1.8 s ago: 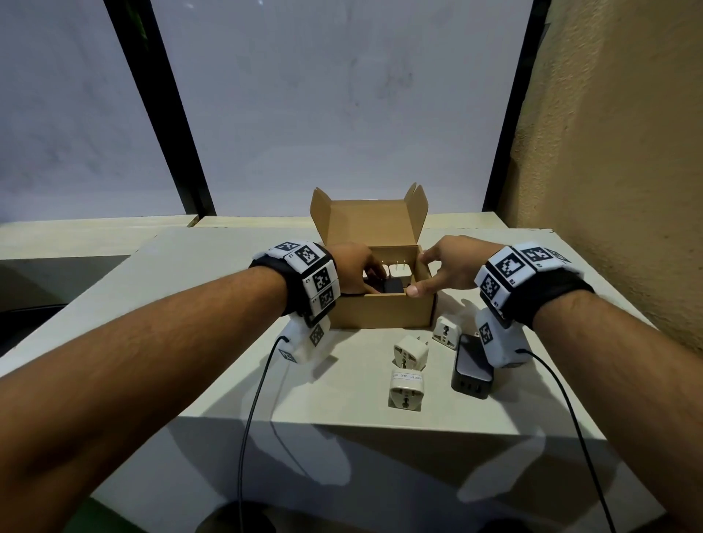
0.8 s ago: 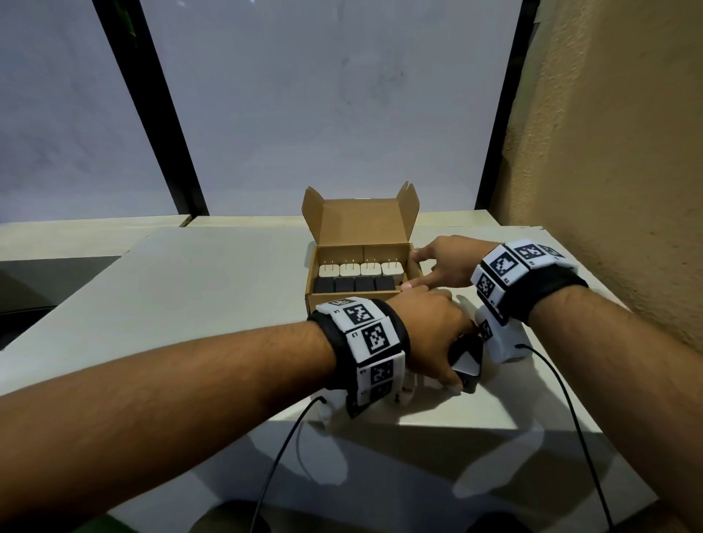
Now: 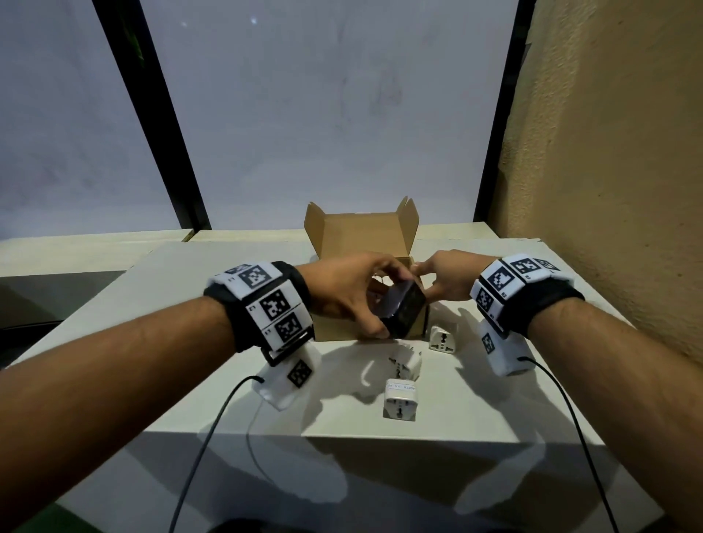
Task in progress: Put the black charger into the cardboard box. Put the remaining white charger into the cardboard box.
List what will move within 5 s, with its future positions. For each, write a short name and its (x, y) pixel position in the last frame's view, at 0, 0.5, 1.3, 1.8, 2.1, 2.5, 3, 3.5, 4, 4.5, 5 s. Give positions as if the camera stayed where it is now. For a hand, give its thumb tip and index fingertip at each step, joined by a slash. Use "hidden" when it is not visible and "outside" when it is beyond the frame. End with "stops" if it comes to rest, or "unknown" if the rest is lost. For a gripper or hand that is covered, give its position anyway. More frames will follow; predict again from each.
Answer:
black charger: (401, 308) (381, 271) (404, 282) (407, 289) (406, 289) (405, 292) stops
white plug adapter: (401, 400) (401, 400) (401, 400) (401, 400) (401, 400) (401, 400) (401, 400) (401, 400) (390, 390) (339, 268) (331, 277)
left hand: (383, 332)/(404, 284) (386, 295)/(391, 236) (415, 301)/(408, 271) (410, 302)/(405, 295) (411, 303)/(412, 288) (411, 305)/(411, 288) (409, 304)/(409, 290) (418, 347)/(409, 329) (402, 402)/(413, 370) (345, 265)/(343, 248) (329, 270)/(334, 263)

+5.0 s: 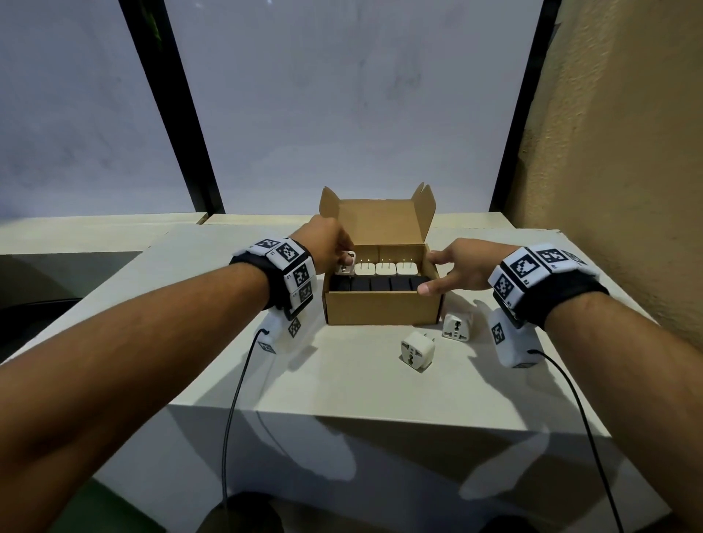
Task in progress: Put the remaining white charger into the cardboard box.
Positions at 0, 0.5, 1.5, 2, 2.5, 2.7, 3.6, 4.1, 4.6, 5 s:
white plug adapter: (417, 351) (417, 351) (422, 358) (403, 296) (370, 253) (372, 259) (368, 264) stops
left hand: (343, 254)/(348, 248) (349, 259)/(348, 254) (423, 373)/(435, 341) (404, 305)/(402, 278) (376, 257)/(374, 239) (374, 259)/(373, 244) (374, 269)/(366, 258) (371, 272)/(368, 252) (451, 335)/(455, 322) (470, 352)/(487, 326)

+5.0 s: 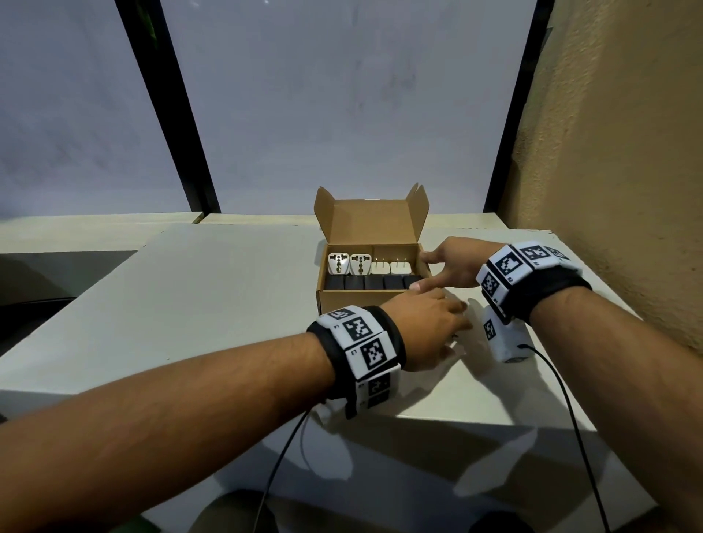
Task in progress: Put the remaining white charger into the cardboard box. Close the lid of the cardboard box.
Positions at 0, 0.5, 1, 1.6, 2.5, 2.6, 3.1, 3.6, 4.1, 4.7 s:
white plug adapter: (451, 335) (429, 341) (419, 310) (387, 252) (384, 263) stops
left hand: (460, 350)/(478, 324) (418, 348)/(442, 338) (422, 313)/(431, 298) (387, 254)/(388, 235) (370, 258)/(385, 247) (372, 262)/(381, 255) (373, 259)/(381, 249) (345, 213)/(348, 195) (328, 219)/(318, 204) (314, 201)/(324, 211)
right hand: (410, 283)/(422, 252) (408, 286)/(421, 255) (412, 289)/(416, 264) (408, 286)/(420, 257) (408, 287)/(420, 255) (407, 287)/(420, 255) (408, 286)/(420, 255) (408, 284)/(418, 255) (412, 210)/(442, 194) (437, 151)/(424, 181)

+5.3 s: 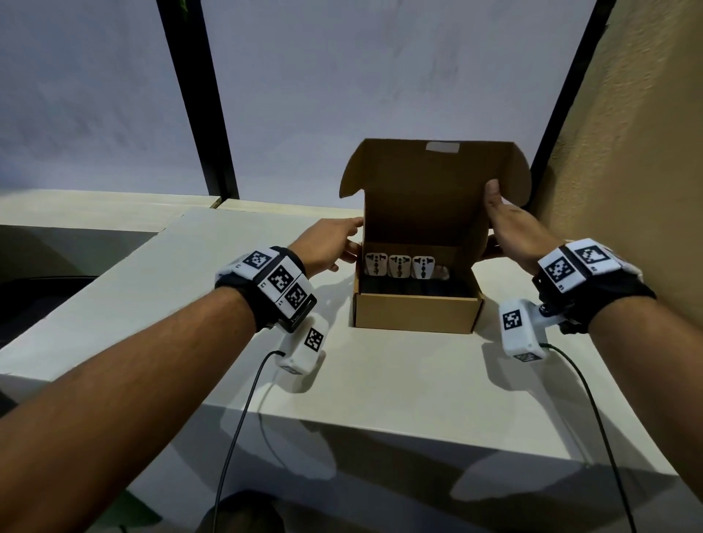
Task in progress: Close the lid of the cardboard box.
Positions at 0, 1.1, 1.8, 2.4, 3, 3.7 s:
cardboard box with hinged lid: (421, 264) (418, 290) stops
left hand: (351, 220)/(369, 217) (374, 268)/(366, 268) (368, 283)/(364, 276) (377, 329)/(340, 294) (368, 345)/(370, 280) (371, 333)/(371, 285)
right hand: (486, 173)/(464, 185) (497, 264)/(464, 278) (489, 292)/(466, 289) (463, 333)/(480, 325) (474, 350)/(464, 262) (464, 339)/(457, 285)

